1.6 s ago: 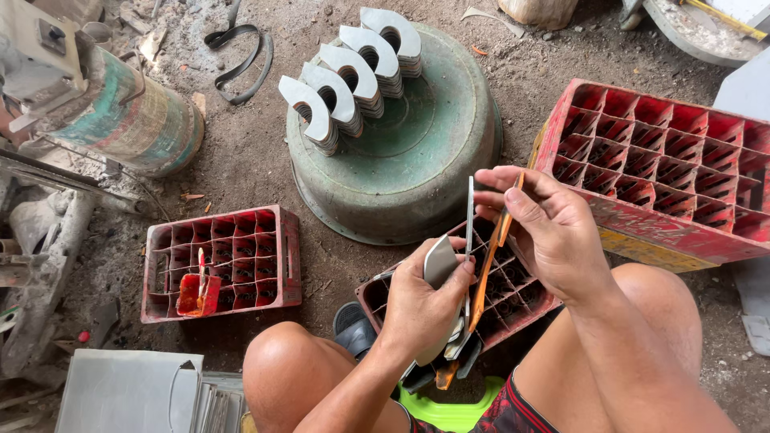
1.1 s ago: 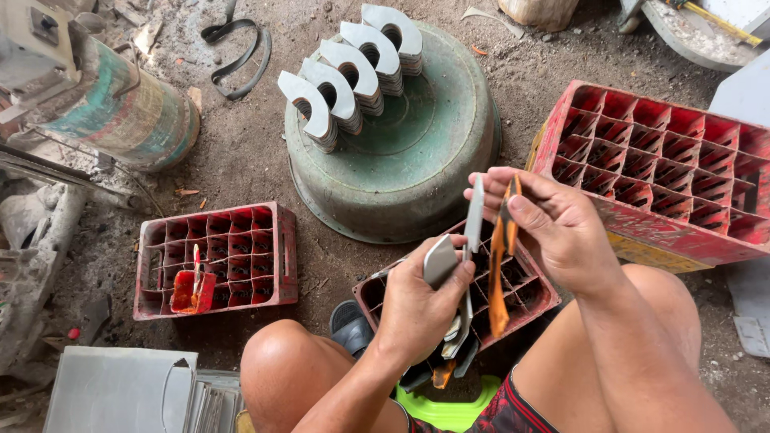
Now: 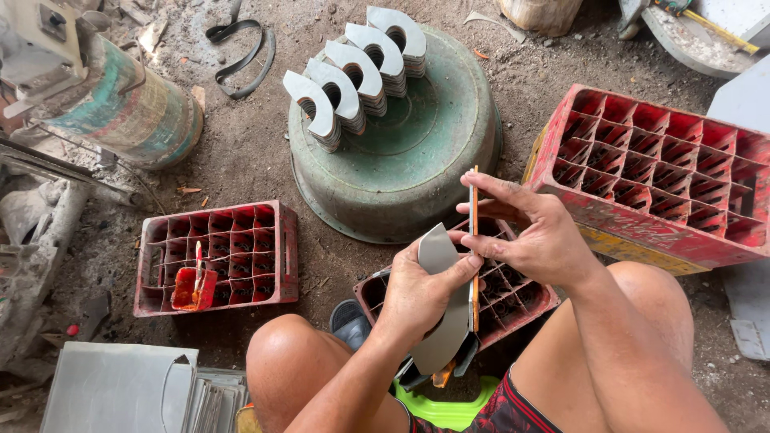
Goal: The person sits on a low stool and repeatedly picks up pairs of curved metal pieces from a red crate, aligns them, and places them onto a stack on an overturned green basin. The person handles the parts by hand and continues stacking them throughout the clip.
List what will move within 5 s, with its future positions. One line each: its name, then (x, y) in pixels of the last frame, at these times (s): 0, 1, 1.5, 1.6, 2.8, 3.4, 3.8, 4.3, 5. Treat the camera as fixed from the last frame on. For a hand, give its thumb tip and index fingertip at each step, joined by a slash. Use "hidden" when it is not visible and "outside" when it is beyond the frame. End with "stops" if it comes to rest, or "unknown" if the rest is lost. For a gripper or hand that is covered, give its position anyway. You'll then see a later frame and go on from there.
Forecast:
orange and black curved piece: (475, 253) (484, 246) (484, 246) (486, 249) (498, 263) (523, 224) (495, 225) (481, 219) (480, 219)
gray curved metal piece: (472, 250) (478, 243) (480, 244) (482, 247) (495, 263) (493, 231) (491, 211) (490, 187) (486, 201)
gray curved metal piece: (448, 301) (450, 304) (451, 302) (452, 303) (448, 307) (408, 253) (418, 232) (459, 217) (468, 216)
left hand: (476, 258)/(473, 244) (482, 272)/(468, 267) (483, 273)/(472, 264) (482, 275)/(474, 265) (484, 290)/(482, 275) (411, 256)/(389, 220) (409, 223)/(406, 219) (462, 250)/(450, 220) (470, 256)/(462, 227)
right hand: (469, 244)/(468, 177) (486, 198)/(475, 183) (494, 194)/(478, 186) (514, 174)/(483, 186) (570, 153)/(508, 201) (538, 168)/(507, 181) (505, 179)/(469, 182) (488, 192)/(468, 181) (482, 194)/(467, 185)

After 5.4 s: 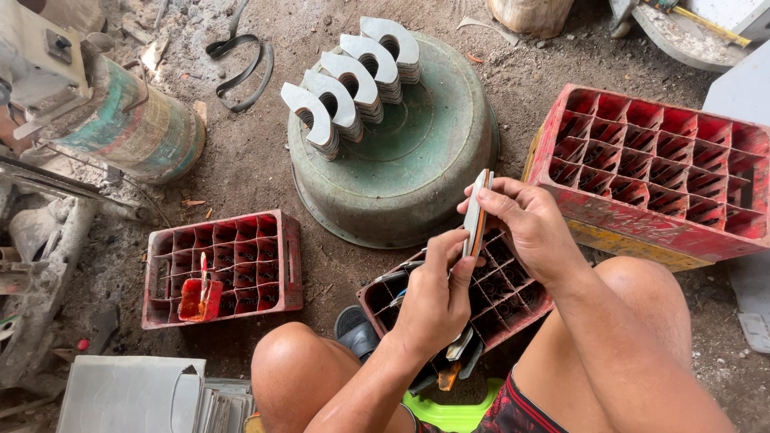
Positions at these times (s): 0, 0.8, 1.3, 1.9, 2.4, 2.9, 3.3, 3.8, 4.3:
orange and black curved piece: (480, 223) (471, 254) (468, 256) (473, 257) (483, 266) (485, 265) (491, 268) (417, 225) (334, 95)
gray curved metal piece: (485, 220) (476, 254) (472, 256) (477, 255) (488, 264) (490, 265) (495, 268) (423, 221) (335, 92)
gray curved metal piece: (473, 220) (464, 254) (463, 256) (469, 257) (478, 264) (479, 263) (485, 267) (411, 222) (334, 95)
left hand: (469, 258)/(462, 231) (475, 268)/(483, 253) (473, 264)/(482, 251) (481, 271)/(486, 264) (461, 248)/(479, 289) (452, 252)/(479, 291) (474, 251)/(486, 297) (390, 217)/(426, 253) (371, 223)/(353, 236)
right hand: (486, 191)/(469, 192) (464, 250)/(463, 164) (463, 256)/(456, 171) (538, 179)/(468, 172) (518, 169)/(486, 215) (520, 152)/(495, 210) (560, 146)/(513, 208) (410, 244)/(414, 220) (336, 99)/(344, 82)

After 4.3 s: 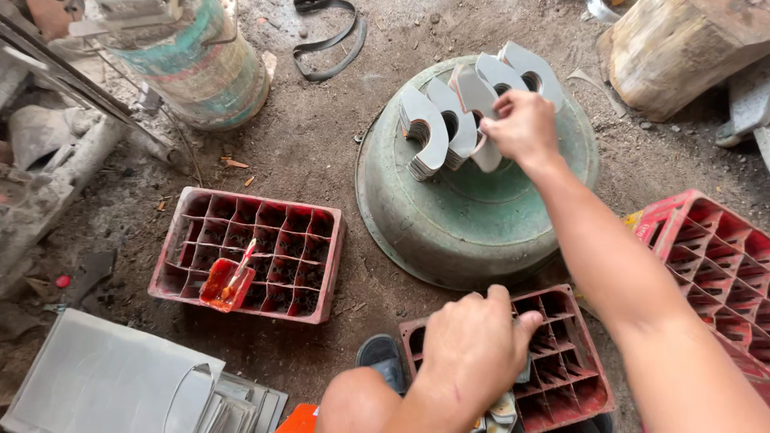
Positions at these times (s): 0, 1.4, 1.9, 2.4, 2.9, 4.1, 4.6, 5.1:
blue curved piece: hidden (453, 360) (453, 360) (453, 360) (453, 360) (429, 364) (423, 361) (386, 350)
left hand: (540, 317)/(498, 316) (443, 325)/(430, 323) (419, 389)/(423, 379) (435, 356)/(427, 351) (436, 353)/(430, 355) (437, 375)/(434, 359) (420, 366)/(414, 356) (349, 346)/(374, 344)

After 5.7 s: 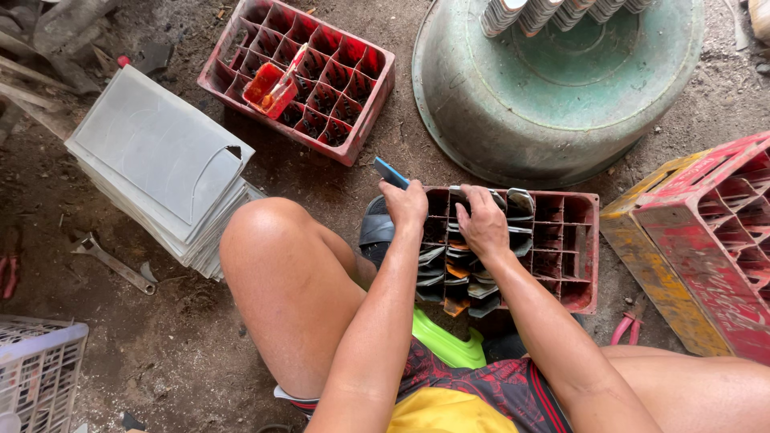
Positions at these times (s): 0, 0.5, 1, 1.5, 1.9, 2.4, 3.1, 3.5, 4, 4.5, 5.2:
blue curved piece: (395, 177) (407, 167) (504, 118) (530, 94) (536, 60) (653, 98) (713, 143) (709, 145) (706, 167) (703, 188) (665, 206)
pale gray curved metal piece: hidden hidden hidden hidden (503, 147) (655, 127) (735, 150) (727, 151) (687, 169) (695, 187) (663, 203)
left hand: (413, 181)/(389, 179) (424, 178)/(410, 162) (483, 153)/(484, 101) (521, 143)/(519, 83) (523, 124)/(520, 59) (633, 154)/(657, 79) (681, 193)/(726, 125) (674, 203)/(717, 132) (675, 166)/(689, 157) (679, 218)/(675, 212) (657, 230)/(651, 211)
right hand: (458, 204)/(461, 191) (457, 207)/(462, 199) (472, 192)/(479, 197) (444, 229)/(437, 219) (525, 128)/(509, 121) (693, 127)/(691, 82) (723, 165)/(740, 113) (722, 161)/(731, 113) (750, 148)/(759, 131) (704, 198)/outside (747, 153)/(715, 115)

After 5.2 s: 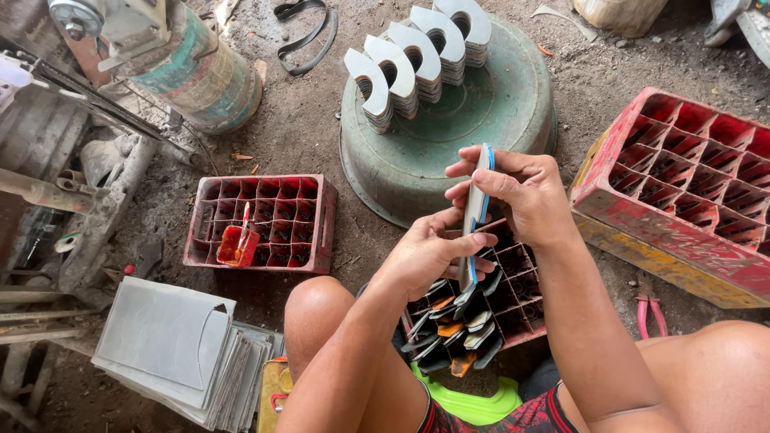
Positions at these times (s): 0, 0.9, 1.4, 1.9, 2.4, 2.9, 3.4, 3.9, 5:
blue curved piece: (481, 216) (479, 220) (484, 218) (487, 227) (356, 189) (346, 192) (359, 188) (390, 191) (439, 204)
pale gray curved metal piece: (474, 216) (472, 219) (475, 216) (482, 225) (352, 187) (343, 193) (354, 186) (383, 187) (431, 203)
gray curved metal piece: hidden hidden hidden hidden hidden hidden (411, 270) (449, 201) (444, 202)
left hand: (483, 236)/(488, 220) (465, 234)/(491, 236) (464, 240)/(483, 234) (465, 220)/(473, 254) (346, 189)/(368, 175) (347, 194)/(360, 183) (360, 193)/(367, 190) (388, 195)/(395, 195) (438, 216)/(438, 199)
right hand: (479, 171)/(464, 151) (474, 223)/(478, 146) (473, 228)/(481, 143) (526, 131)/(497, 190) (419, 257)/(417, 244) (421, 278)/(416, 278) (412, 237)/(405, 227) (430, 182)/(430, 156) (441, 178)/(442, 151)

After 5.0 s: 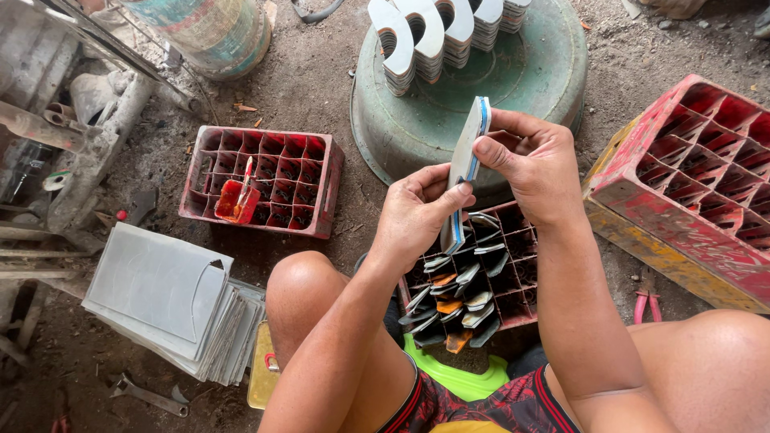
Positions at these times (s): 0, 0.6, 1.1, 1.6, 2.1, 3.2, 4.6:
blue curved piece: (469, 174) (468, 187) (469, 187) (489, 182) (492, 208) (453, 2) hidden
pale gray curved metal piece: (461, 172) (463, 187) (461, 187) (480, 183) (487, 206) (458, 4) hidden
gray curved metal piece: (475, 172) (472, 187) (475, 186) (495, 181) (497, 209) (463, 0) hidden
left hand: (467, 187)/(467, 169) (473, 195)/(474, 193) (473, 198)/(463, 190) (460, 182)/(473, 193) (479, 198)/(482, 232) (500, 160)/(492, 181) (444, 204)/(440, 200)
right hand: (478, 145)/(480, 115) (460, 192)/(471, 99) (469, 196)/(475, 106) (486, 148)/(473, 125) (560, 110)/(510, 164) (465, 11)/(473, 0) unknown

